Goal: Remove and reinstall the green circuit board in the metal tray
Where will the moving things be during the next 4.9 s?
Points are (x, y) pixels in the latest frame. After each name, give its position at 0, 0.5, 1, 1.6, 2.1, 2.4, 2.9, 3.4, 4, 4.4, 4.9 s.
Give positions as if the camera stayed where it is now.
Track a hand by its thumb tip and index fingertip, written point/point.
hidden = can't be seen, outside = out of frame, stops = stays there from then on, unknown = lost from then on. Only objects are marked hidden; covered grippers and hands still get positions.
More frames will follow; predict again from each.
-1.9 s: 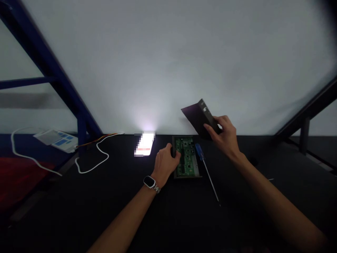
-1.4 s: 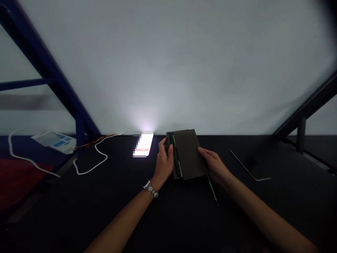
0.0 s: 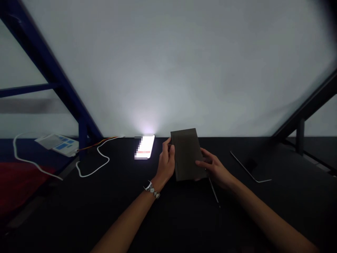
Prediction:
metal tray with green circuit board: (176, 152) (177, 146) (177, 140) (175, 147) (180, 146) stops
dark grey metal cover: (187, 155) (196, 134) (178, 138) hidden hidden hidden hidden hidden hidden hidden hidden
blue-handled screwdriver: (213, 190) (213, 190) (213, 190) (213, 190) (213, 190) (204, 171) (199, 131) (203, 125) (204, 126) (205, 127) (214, 128)
left hand: (172, 146)/(172, 137) (170, 151)/(171, 151) (175, 155)/(176, 155) (183, 158)/(185, 157) (181, 152)/(180, 155) (184, 146)/(182, 154) (179, 145)/(179, 154) (177, 145)/(177, 157) (177, 145)/(176, 158) (177, 146)/(176, 158) (179, 146)/(179, 154)
right hand: (197, 162)/(193, 147) (199, 147)/(204, 133) (191, 149)/(186, 138) (188, 156)/(181, 148) (197, 157)/(200, 155) (202, 172)/(209, 178) (195, 131)/(198, 135) (196, 130)/(198, 132) (194, 131)/(197, 133) (194, 134)/(196, 135) (200, 135)/(200, 137)

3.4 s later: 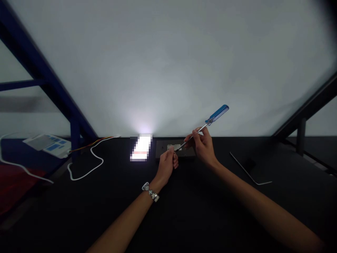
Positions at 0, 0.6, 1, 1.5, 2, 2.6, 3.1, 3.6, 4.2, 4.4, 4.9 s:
blue-handled screwdriver: (202, 127) (203, 128) (205, 132) (218, 133) (201, 133) (199, 130) (196, 129) (193, 132) (191, 131) (192, 134) (194, 131)
left hand: (174, 146)/(175, 159) (174, 147)/(174, 160) (175, 147)/(174, 160) (177, 148)/(177, 156) (178, 158)/(181, 152) (178, 155)/(180, 151) (189, 147)/(190, 147) (188, 148)/(189, 144) (188, 147)/(191, 144) (191, 148)/(189, 143) (188, 147)/(191, 145)
right hand: (194, 131)/(196, 133) (192, 132)/(195, 135) (192, 135)/(195, 136) (198, 136)/(199, 138) (189, 138)/(191, 141) (187, 137)/(190, 140) (184, 137)/(190, 141) (187, 139)/(189, 142) (188, 137)/(184, 134) (186, 136)/(191, 139) (188, 136)/(184, 134)

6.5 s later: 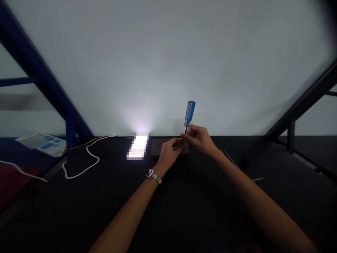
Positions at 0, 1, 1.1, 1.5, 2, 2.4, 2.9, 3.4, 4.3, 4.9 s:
metal tray with green circuit board: (157, 147) (157, 147) (157, 147) (157, 147) (157, 147) (157, 147) (157, 147) (178, 147) (177, 165) (172, 167)
blue-handled screwdriver: (186, 126) (187, 128) (186, 127) (189, 128) (184, 127) (199, 126) (200, 150) (201, 150) (201, 150) (189, 120)
left hand: (186, 146)/(186, 142) (184, 144)/(186, 144) (185, 145)/(187, 143) (178, 155)/(182, 152) (177, 159)/(183, 155) (178, 160)/(183, 151) (181, 161)/(184, 147) (186, 156)/(186, 139) (179, 143)/(178, 139) (177, 145)/(180, 140)
right hand: (182, 135)/(188, 138) (181, 135)/(180, 132) (183, 136)/(178, 132) (182, 135)/(191, 138) (178, 134)/(188, 138) (191, 133)/(197, 138) (197, 148)/(197, 149) (197, 148)/(197, 149) (198, 148)/(196, 146) (183, 127)/(184, 121)

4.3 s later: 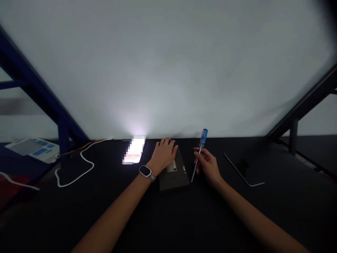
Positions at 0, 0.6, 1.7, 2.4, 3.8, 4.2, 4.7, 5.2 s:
blue-handled screwdriver: (199, 154) (186, 123) (179, 127) stops
left hand: (177, 146)/(176, 142) (174, 149)/(178, 143) (179, 148)/(177, 151) (178, 149)/(180, 147) stops
right hand: (196, 153)/(194, 149) (180, 132)/(180, 125) (175, 138)/(173, 130) (177, 137)/(173, 134) (178, 137)/(174, 134) (178, 138)/(174, 135) (174, 140)/(175, 136) (175, 139)/(174, 133)

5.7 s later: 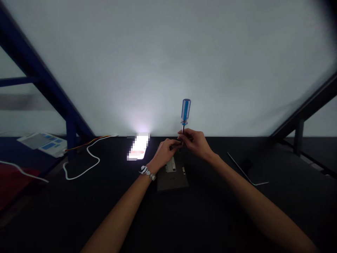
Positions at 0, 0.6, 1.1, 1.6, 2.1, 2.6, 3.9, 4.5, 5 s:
metal tray with green circuit board: (172, 169) (172, 169) (172, 169) (175, 168) (179, 166) (180, 166) (182, 158) (175, 162) (169, 165)
dark grey metal cover: hidden hidden hidden hidden hidden hidden (182, 181) (180, 164) (187, 163)
blue-handled screwdriver: (184, 124) (186, 122) (196, 119) (186, 150) (193, 152) (198, 160) (197, 166) stops
left hand: (181, 146)/(183, 144) (181, 147)/(183, 144) (178, 151)/(180, 150) (179, 153)/(182, 153) (181, 149)/(182, 149) (163, 147)/(165, 147) (173, 154)/(171, 138) (166, 147)/(175, 151) (166, 148)/(172, 151)
right hand: (181, 136)/(178, 134) (183, 133)/(179, 132) (189, 128)/(186, 128) (184, 152)/(182, 153) (191, 152)/(189, 153) (197, 159)/(202, 165) (190, 155)/(189, 145) (193, 168)/(188, 157) (196, 154)/(195, 161)

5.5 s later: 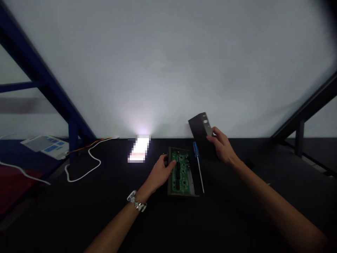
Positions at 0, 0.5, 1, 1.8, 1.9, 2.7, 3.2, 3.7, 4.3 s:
dark grey metal cover: (202, 131) (172, 138) (172, 142) (168, 141) stops
blue-handled screwdriver: (199, 164) (199, 164) (199, 164) (211, 150) (205, 142) (175, 128) (176, 129) (172, 130) (172, 130)
left hand: (175, 160)/(173, 158) (173, 166)/(170, 155) (174, 163)/(169, 153) (178, 143)/(180, 147) (177, 144)/(180, 147) (175, 148)/(177, 147) (174, 149)/(176, 148) (175, 150)/(175, 149) (173, 159)/(173, 151)
right hand: (206, 135)/(207, 138) (180, 146)/(177, 144) (179, 146)/(177, 142) (202, 149)/(208, 152) (196, 143)/(202, 146) (169, 130)/(174, 140) (169, 131)/(173, 138) (173, 130)/(177, 132) (173, 131)/(178, 133)

